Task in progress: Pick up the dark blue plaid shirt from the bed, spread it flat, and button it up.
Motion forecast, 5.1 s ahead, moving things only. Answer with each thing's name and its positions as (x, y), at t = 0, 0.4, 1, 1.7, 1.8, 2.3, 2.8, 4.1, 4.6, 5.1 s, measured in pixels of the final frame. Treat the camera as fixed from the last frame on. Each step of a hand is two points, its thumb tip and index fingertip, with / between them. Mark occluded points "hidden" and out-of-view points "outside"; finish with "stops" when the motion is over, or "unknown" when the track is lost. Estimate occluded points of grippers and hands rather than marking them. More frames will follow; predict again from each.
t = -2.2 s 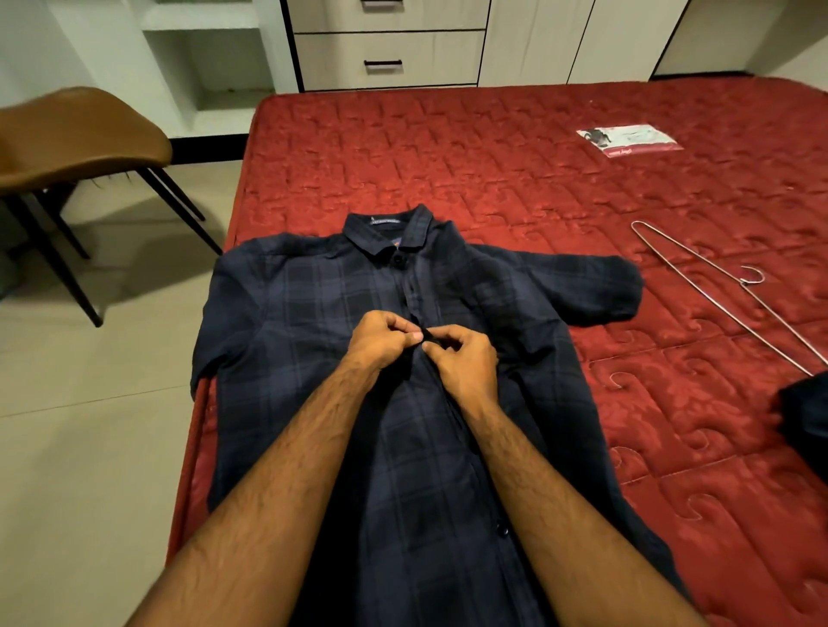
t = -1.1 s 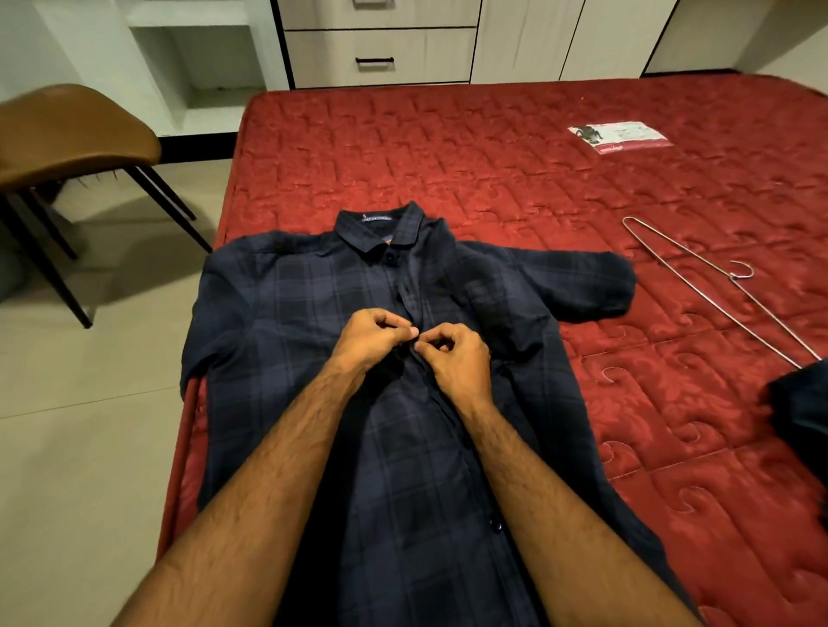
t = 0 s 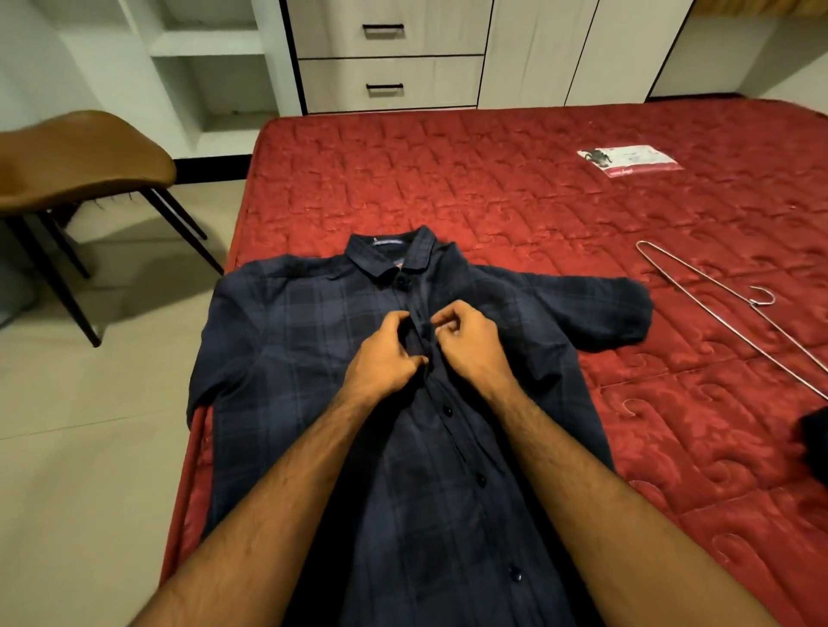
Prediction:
dark blue plaid shirt: (414, 446) (404, 429) (405, 428) (405, 429) (404, 429) (403, 430) (415, 442) (415, 442) (415, 442) (428, 441)
metal wire hanger: (739, 317) (739, 317) (739, 317) (739, 317) (739, 317) (739, 317) (739, 317) (485, 261) (368, 309) (448, 200)
left hand: (427, 359)/(408, 318) (388, 329)/(406, 309) (409, 321)/(405, 322) (401, 319)/(404, 319) (401, 309)/(404, 317) (404, 322)/(397, 318) (396, 308)/(383, 297) (455, 216)/(458, 201) (308, 238)/(336, 243) (373, 247)/(371, 240)
right hand: (441, 330)/(437, 327) (405, 330)/(420, 319) (412, 323)/(427, 322) (421, 325)/(412, 323) (419, 328)/(411, 326) (415, 324)/(413, 325) (460, 309)/(459, 310) (523, 300)/(526, 296) (401, 241)/(393, 268) (481, 201)/(470, 195)

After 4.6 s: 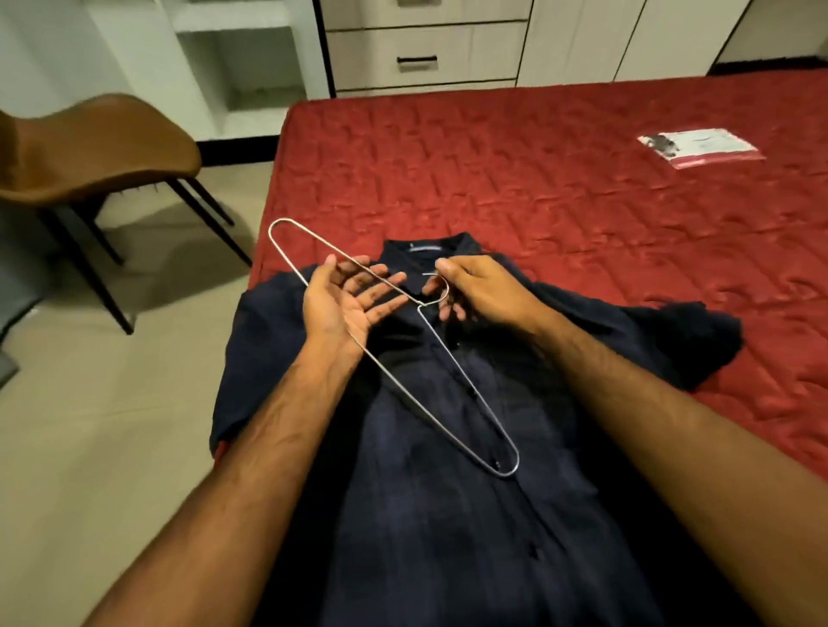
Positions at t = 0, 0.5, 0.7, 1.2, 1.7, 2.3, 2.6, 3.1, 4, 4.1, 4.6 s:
dark blue plaid shirt: (446, 459) (458, 459) (458, 465) (458, 461) (457, 469) (461, 460) (464, 461) (459, 462) (455, 476) (457, 475) (448, 475)
metal wire hanger: (401, 330) (486, 190) (493, 162) (430, 178) (430, 250) (452, 271) (462, 284) (432, 249) stops
left hand: (338, 258)/(369, 264) (408, 261)/(405, 252) (455, 280)/(436, 272) (465, 244)/(454, 249) (407, 277)/(397, 279) (356, 263)/(360, 242) (363, 245)/(373, 252) (414, 265)/(417, 239) (431, 292)/(428, 284) (430, 289)/(429, 282) (433, 276)/(428, 280)
right hand: (441, 261)/(431, 289) (530, 208)/(518, 201) (548, 180)/(530, 175) (484, 167)/(464, 167) (469, 220)/(448, 230) (488, 246)/(475, 250) (490, 261)/(472, 265) (434, 221)/(427, 221) (453, 270)/(466, 280) (468, 272)/(468, 284) (440, 279)/(446, 287)

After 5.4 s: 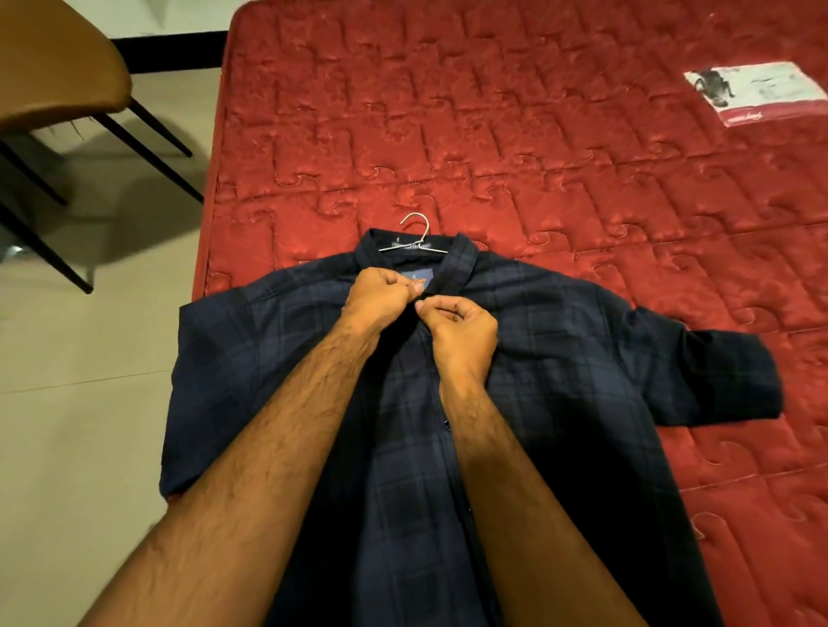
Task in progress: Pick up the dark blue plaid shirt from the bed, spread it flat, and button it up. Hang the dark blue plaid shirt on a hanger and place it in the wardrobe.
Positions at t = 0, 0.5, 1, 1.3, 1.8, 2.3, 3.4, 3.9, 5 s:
dark blue plaid shirt: (424, 463) (422, 465) (424, 465) (426, 464) (436, 457) (98, 510) hidden hidden hidden
metal wire hanger: (418, 247) (418, 247) (418, 247) (418, 247) (421, 250) outside hidden hidden hidden
left hand: (428, 286)/(425, 296) (437, 295)/(420, 301) (420, 287)/(410, 301) (420, 289)/(413, 295) (342, 279)/(328, 265) outside unknown
right hand: (414, 305)/(422, 305) (426, 304)/(426, 307) (420, 303)/(430, 306) (441, 303)/(451, 307) (481, 276)/(488, 261) outside unknown

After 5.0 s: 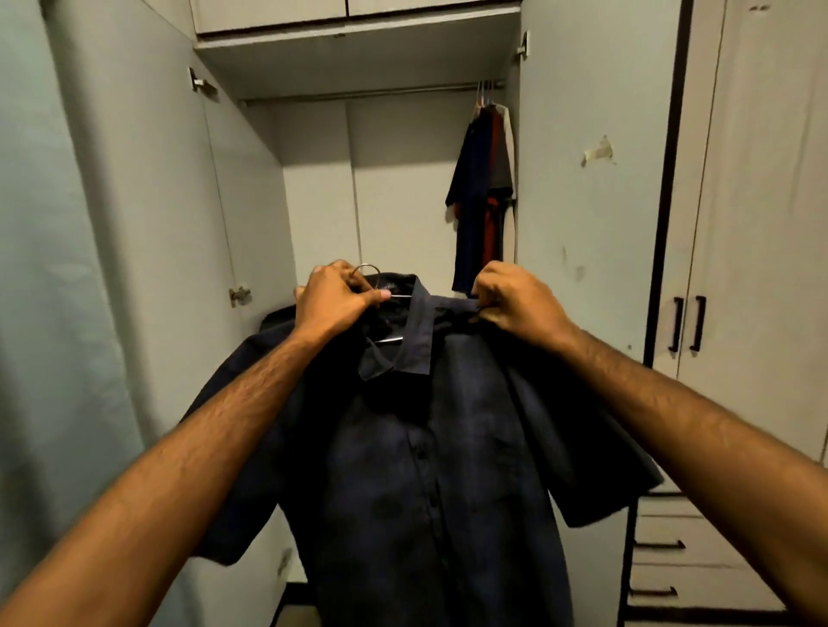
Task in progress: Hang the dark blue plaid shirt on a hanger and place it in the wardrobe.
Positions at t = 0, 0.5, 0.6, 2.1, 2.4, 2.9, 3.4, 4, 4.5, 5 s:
dark blue plaid shirt: (427, 478) (463, 366) (471, 351) (459, 197) (470, 183) (483, 173) (484, 174) (478, 190) (473, 196) (474, 202)
metal wire hanger: (388, 297) (435, 244) (444, 233) (448, 122) (455, 110) (469, 98) stops
left hand: (395, 290)/(373, 298) (438, 240)/(425, 248) (446, 225)/(435, 231) (448, 149)/(441, 140) (464, 136)/(458, 128) (473, 124)/(469, 115) (473, 130)/(466, 115) (482, 161)/(481, 137) (483, 185)/(484, 170) (446, 183)/(437, 171)
right hand: (473, 321)/(489, 311) (487, 249)/(499, 261) (494, 235)/(506, 247) (472, 129)/(473, 126) (475, 113)/(475, 106) (489, 102)/(489, 97) (478, 97)/(481, 91) (498, 126)/(506, 113) (463, 144)/(475, 145) (477, 188)/(480, 166)

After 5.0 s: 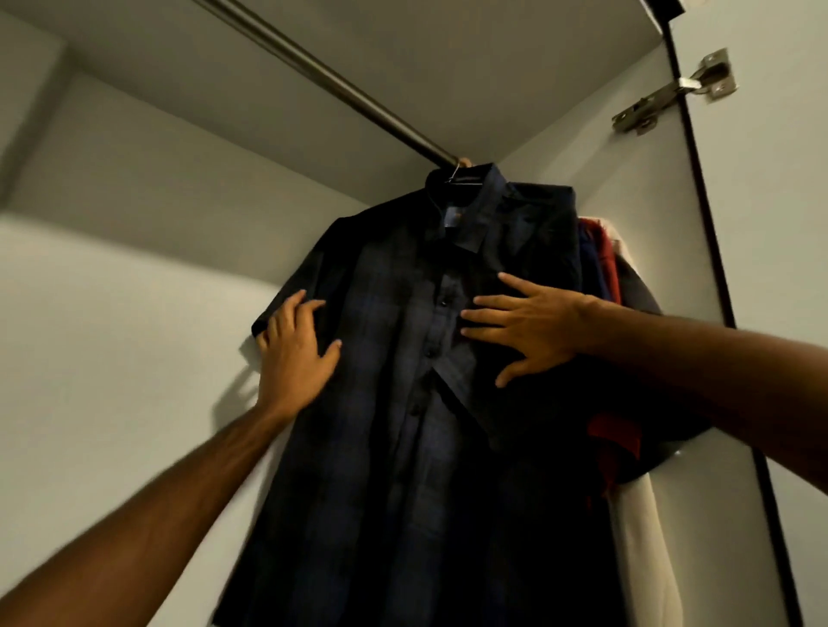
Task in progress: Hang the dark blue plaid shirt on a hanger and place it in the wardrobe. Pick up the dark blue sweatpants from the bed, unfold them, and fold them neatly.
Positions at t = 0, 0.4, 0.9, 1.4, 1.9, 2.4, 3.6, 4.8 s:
dark blue plaid shirt: (433, 420) (438, 400) (447, 403) outside stops
left hand: (335, 347)/(316, 310) (290, 307)/(275, 310) (408, 318)/(409, 310) (407, 390)/(399, 355) outside/(303, 625) outside unknown
right hand: (496, 384)/(462, 327) (425, 361)/(391, 322) (427, 365)/(418, 335) (415, 366)/(406, 332) outside/(350, 599) outside unknown

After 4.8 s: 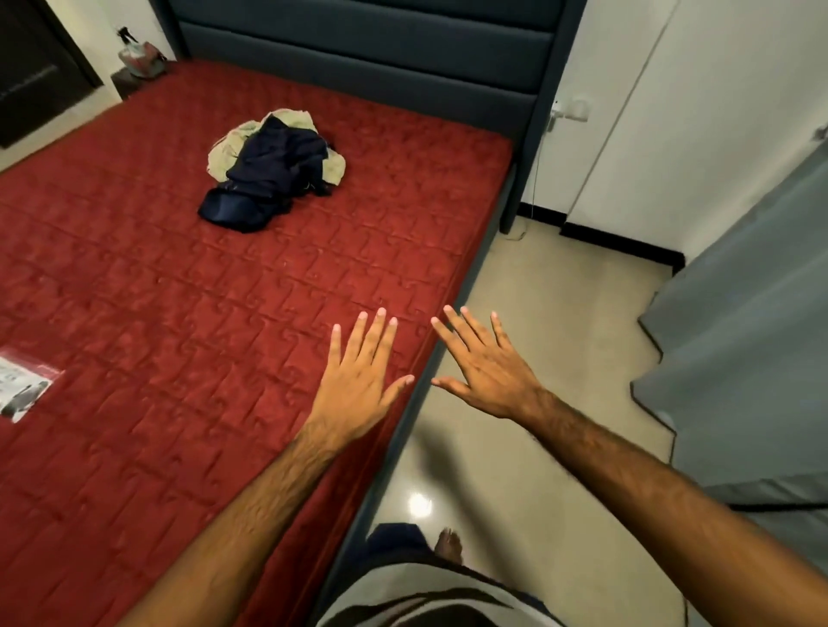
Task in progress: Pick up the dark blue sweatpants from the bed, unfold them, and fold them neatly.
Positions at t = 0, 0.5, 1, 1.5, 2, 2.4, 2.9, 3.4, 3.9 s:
dark blue sweatpants: (274, 162) (274, 162) (274, 162) (274, 162) (274, 162) (271, 170) (274, 184) (283, 178) (342, 166)
left hand: (409, 375)/(388, 322) (438, 237)/(411, 210) (405, 156)/(371, 142) (378, 126)/(344, 126) (319, 121)/(290, 130) (283, 151)/(261, 157) (275, 152)/(267, 155) (289, 116)/(277, 128) (357, 96)/(355, 119)
right hand: (433, 379)/(440, 319) (456, 226)/(449, 188) (414, 138)/(393, 117) (381, 116)/(352, 106) (321, 129)/(298, 116) (280, 136)/(265, 126) (282, 127)/(270, 116) (292, 99)/(280, 102) (313, 58)/(307, 30)

